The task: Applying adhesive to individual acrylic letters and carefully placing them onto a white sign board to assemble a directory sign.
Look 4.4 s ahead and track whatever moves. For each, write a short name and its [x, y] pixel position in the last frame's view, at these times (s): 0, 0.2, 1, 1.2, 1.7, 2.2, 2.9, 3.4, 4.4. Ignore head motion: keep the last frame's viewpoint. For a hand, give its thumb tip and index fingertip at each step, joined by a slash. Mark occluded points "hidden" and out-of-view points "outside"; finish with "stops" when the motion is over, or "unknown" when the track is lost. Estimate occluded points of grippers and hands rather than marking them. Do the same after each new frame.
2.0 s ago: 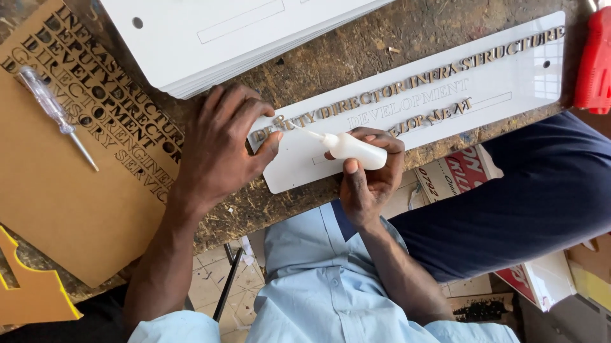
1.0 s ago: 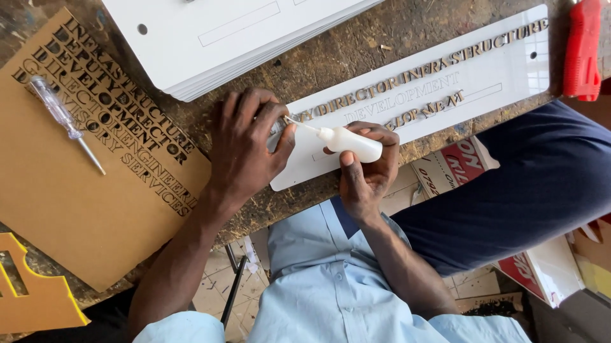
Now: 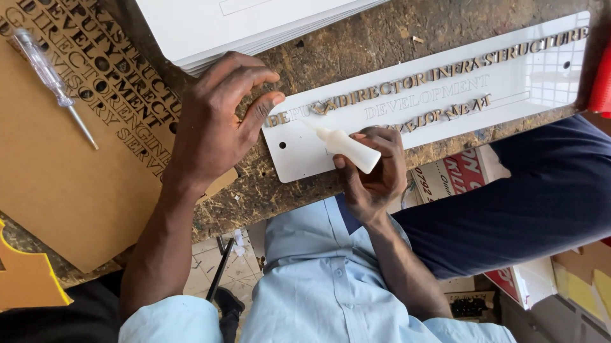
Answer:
small white glue bottle: [353, 151] [351, 149] [350, 150] [352, 150] [352, 152] [355, 148] [374, 140] [359, 53] [351, 43]
acrylic letter P: hidden hidden hidden hidden hidden hidden [290, 110] [291, 112] [301, 120]
left hand: [279, 93]/[274, 76] [278, 94]/[273, 75] [284, 97]/[279, 79] [285, 98]/[278, 80] [283, 99]/[278, 82] [283, 97]/[278, 83] [295, 121]/[288, 100] [294, 118]/[295, 105] [302, 136]/[298, 115]
right hand: [342, 157]/[358, 142] [339, 156]/[355, 142] [337, 155]/[353, 141] [338, 155]/[354, 143] [340, 157]/[355, 144] [342, 152]/[359, 139] [367, 154]/[394, 140] [343, 63]/[363, 35] [309, 122]/[304, 113]

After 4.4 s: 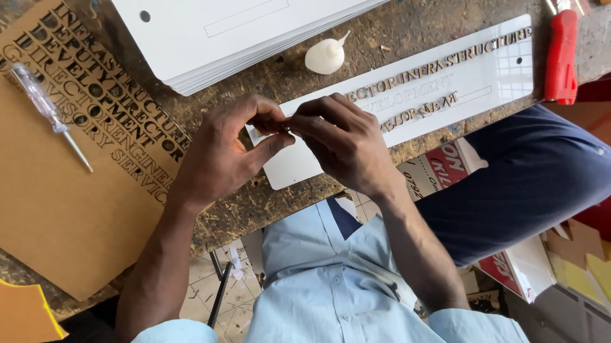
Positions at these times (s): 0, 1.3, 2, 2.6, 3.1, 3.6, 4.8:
left hand: [289, 143]/[283, 124] [277, 141]/[270, 122] [278, 136]/[269, 123] stops
right hand: [294, 130]/[289, 122] [286, 122]/[283, 120] [284, 121]/[279, 119] [282, 120]/[279, 119] [292, 118]/[286, 112] [300, 123]/[294, 113] [294, 120]/[284, 117]

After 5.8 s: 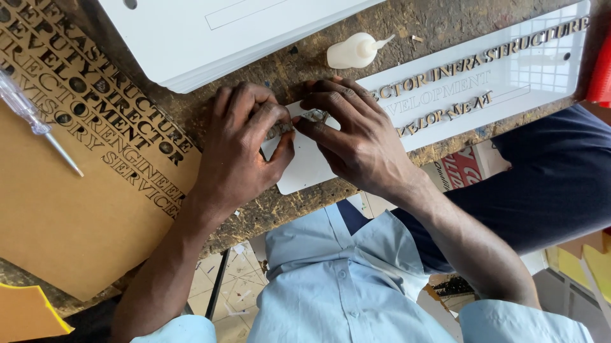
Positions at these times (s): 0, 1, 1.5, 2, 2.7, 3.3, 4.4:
small white glue bottle: [352, 51] [352, 51] [404, 73] [450, 147] [443, 217] [458, 127] [376, 96]
acrylic letter U: hidden [320, 117] [320, 117] [327, 114] [322, 111] [323, 123] [287, 104]
left hand: [287, 132]/[282, 120] [283, 134]/[276, 125] [322, 127]/[307, 111] [322, 118]/[317, 114] [308, 121]/[315, 105] [328, 125]/[314, 119] [293, 114]/[281, 110]
right hand: [310, 125]/[299, 123] [365, 68]/[397, 16] [406, 90]/[428, 46] [449, 159]/[465, 124] [450, 231]/[468, 185] [469, 137]/[469, 97] [373, 104]/[383, 70]

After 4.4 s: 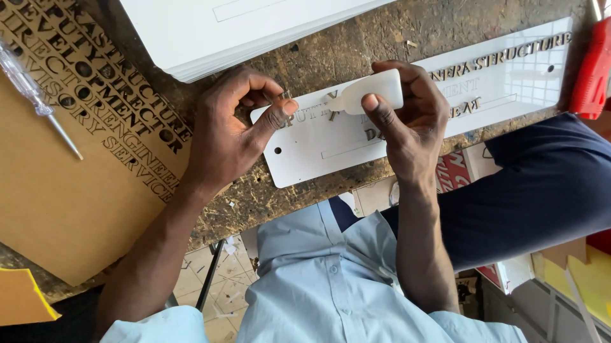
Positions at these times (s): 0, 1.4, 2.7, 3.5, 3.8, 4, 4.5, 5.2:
small white glue bottle: [370, 93] [367, 98] [399, 88] [337, 53] stops
acrylic letter U: [286, 97] [286, 98] [287, 104] [302, 126] [302, 133] [308, 145] [312, 134] [295, 115]
left hand: [292, 106]/[281, 103] [292, 106]/[281, 105] [293, 110]/[280, 104] [301, 139]/[296, 127] [304, 140]/[292, 129] [305, 145]/[298, 132] [303, 139]/[307, 131] [281, 113]/[287, 110]
right hand: [368, 101]/[378, 71] [362, 104]/[372, 71] [399, 106]/[423, 76] [333, 71]/[349, 32] [338, 132]/[338, 117] [317, 147]/[309, 135] [319, 139]/[310, 129] [305, 119]/[301, 113]

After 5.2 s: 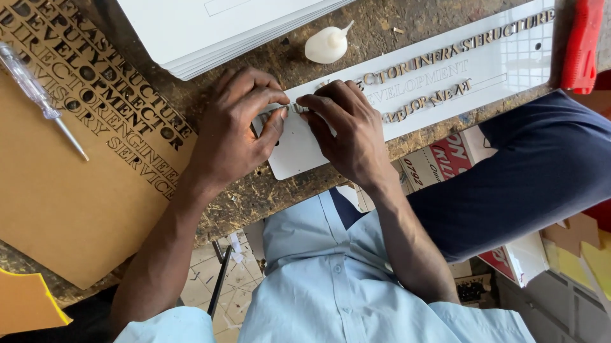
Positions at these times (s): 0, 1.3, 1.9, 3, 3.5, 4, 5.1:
small white glue bottle: [326, 46] [326, 46] [326, 46] [326, 46] [326, 46] [326, 46] [424, 80]
left hand: [279, 107]/[284, 103] [289, 117]/[286, 105] [290, 112]/[287, 106] [291, 112]/[288, 103] [287, 116]/[287, 101] [276, 99]/[280, 98] [312, 115]/[307, 96]
right hand: [303, 110]/[298, 104] [307, 114]/[307, 107] [306, 109]/[305, 108] [310, 108]/[307, 106] [311, 108]/[308, 107] [343, 113]/[341, 108] [423, 96]/[442, 59]

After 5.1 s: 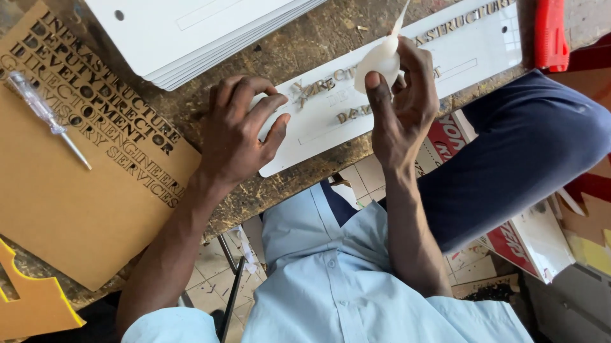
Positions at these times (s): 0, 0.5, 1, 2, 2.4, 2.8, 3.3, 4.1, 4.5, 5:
small white glue bottle: [378, 67] [392, 75] [362, 85] [357, 105] [368, 109] [386, 94] [373, 95] [400, 90] [389, 95] [405, 76]
acrylic letter T: [301, 102] [301, 97] [273, 93] [278, 96] [286, 100] [291, 103] [286, 101] [286, 105] [270, 100] [276, 108]
left hand: [286, 113]/[281, 96] [304, 109]/[298, 95] [272, 99]/[267, 91] [275, 102]/[270, 95] [285, 105]/[277, 98] [290, 108]/[284, 101] [283, 108]/[279, 98] [284, 106]/[278, 101] [274, 108]/[263, 96] [276, 115]/[268, 105]
right hand: [375, 81]/[391, 46] [391, 89]/[408, 51] [350, 96]/[382, 66] [346, 122]/[360, 85] [354, 122]/[374, 89] [376, 101]/[386, 80] [365, 102]/[376, 81] [397, 102]/[402, 83] [388, 108]/[391, 88] [418, 75]/[389, 71]

